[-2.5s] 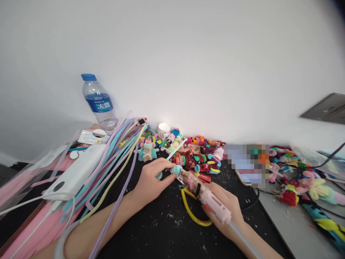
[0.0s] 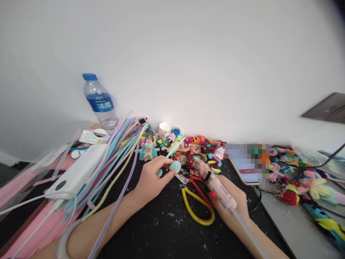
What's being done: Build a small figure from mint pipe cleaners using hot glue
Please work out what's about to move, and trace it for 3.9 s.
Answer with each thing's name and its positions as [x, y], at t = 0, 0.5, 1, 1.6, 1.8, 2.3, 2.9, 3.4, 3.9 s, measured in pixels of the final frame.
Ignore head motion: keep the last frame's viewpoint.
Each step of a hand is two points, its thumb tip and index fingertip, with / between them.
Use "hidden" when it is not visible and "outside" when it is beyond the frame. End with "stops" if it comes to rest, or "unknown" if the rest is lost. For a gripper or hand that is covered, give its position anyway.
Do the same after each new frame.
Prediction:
pink hot glue gun: [216, 185] [207, 166] stops
mint pipe cleaner ball: [176, 166] [176, 170] [200, 234] [193, 207] [196, 214] [183, 175] [187, 183] [188, 184] [185, 184]
long mint pipe cleaner with coiled end: [172, 151] [171, 148] [203, 193] [210, 187] [234, 195] [252, 201] [244, 197] [241, 189] [237, 190]
left hand: [173, 170]/[174, 166] [175, 173]/[176, 169] [196, 233]/[205, 230] [192, 217]/[198, 208] [194, 221]/[200, 212] [185, 182]/[185, 174] [189, 189]/[191, 177] [189, 190]/[187, 179] [191, 189]/[186, 180]
right hand: [211, 189]/[207, 181] [215, 177]/[217, 160] [203, 207]/[193, 191] [208, 187]/[207, 189] [201, 194]/[201, 195] [210, 185]/[205, 181] [211, 187]/[207, 183] [210, 185]/[205, 186] [205, 189]/[200, 186]

